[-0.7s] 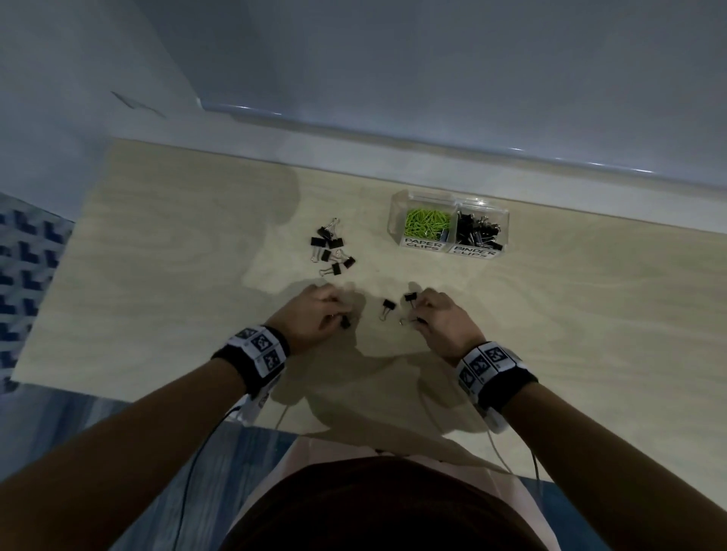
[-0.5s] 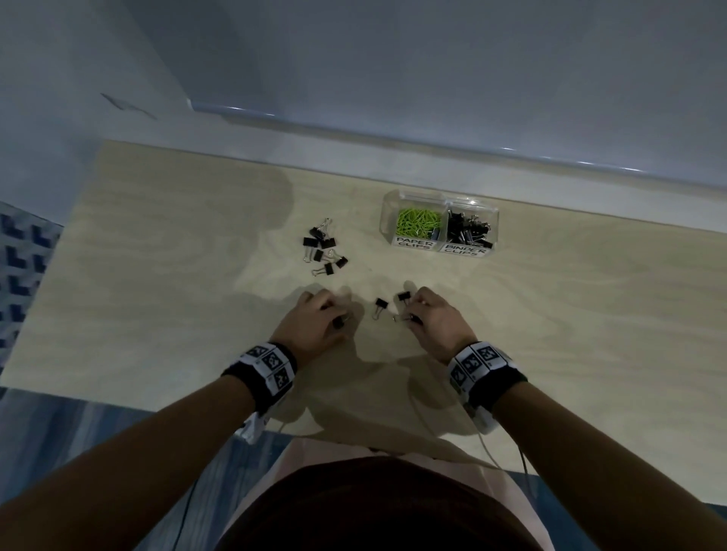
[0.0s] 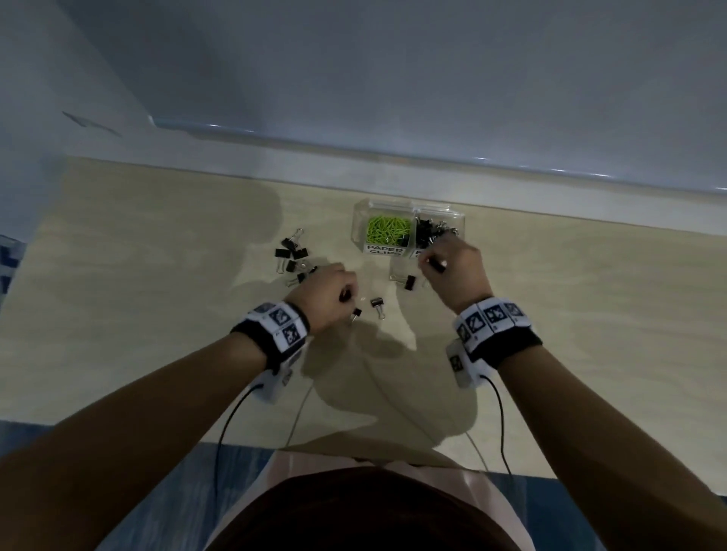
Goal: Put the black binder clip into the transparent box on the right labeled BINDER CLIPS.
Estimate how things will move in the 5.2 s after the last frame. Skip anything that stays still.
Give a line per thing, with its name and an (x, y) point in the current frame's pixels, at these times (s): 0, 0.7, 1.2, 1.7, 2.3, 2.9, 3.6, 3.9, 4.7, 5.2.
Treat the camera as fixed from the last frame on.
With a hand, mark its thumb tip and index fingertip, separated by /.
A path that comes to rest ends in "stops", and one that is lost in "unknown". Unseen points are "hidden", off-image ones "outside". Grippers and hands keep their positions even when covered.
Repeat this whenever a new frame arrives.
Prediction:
black binder clip: (410, 282) (410, 282) (378, 303) (392, 310) (454, 226) (425, 279) (425, 279) (425, 279) (430, 275) hidden
black binder clip: (357, 312) (357, 312) (357, 312) (357, 312) (357, 312) (357, 312) (285, 310) (288, 308) (298, 304) hidden
black binder clip: (305, 284) (305, 284) (305, 284) (305, 284) (305, 284) (305, 284) (305, 284) (305, 284) (305, 284) (329, 289)
bunch of black binder clips: (291, 253) (291, 253) (298, 265) (311, 279) (441, 223) hidden hidden hidden hidden hidden
left hand: (354, 302)/(353, 300) (376, 218)/(381, 218) (307, 275)/(305, 259) (318, 290)/(315, 279) (448, 233)/(446, 217) (316, 291)/(330, 273) (289, 313)/(300, 298) (296, 308)/(295, 306) (303, 308)/(298, 304) (326, 296)/(321, 287)
right hand: (426, 262)/(422, 266) (431, 280)/(411, 269) (387, 295)/(378, 289) (385, 312)/(381, 312) (453, 227)/(447, 214) (365, 304)/(352, 289) (320, 332)/(321, 324) (339, 330)/(336, 323) (434, 293)/(425, 285) (432, 271)/(427, 267)

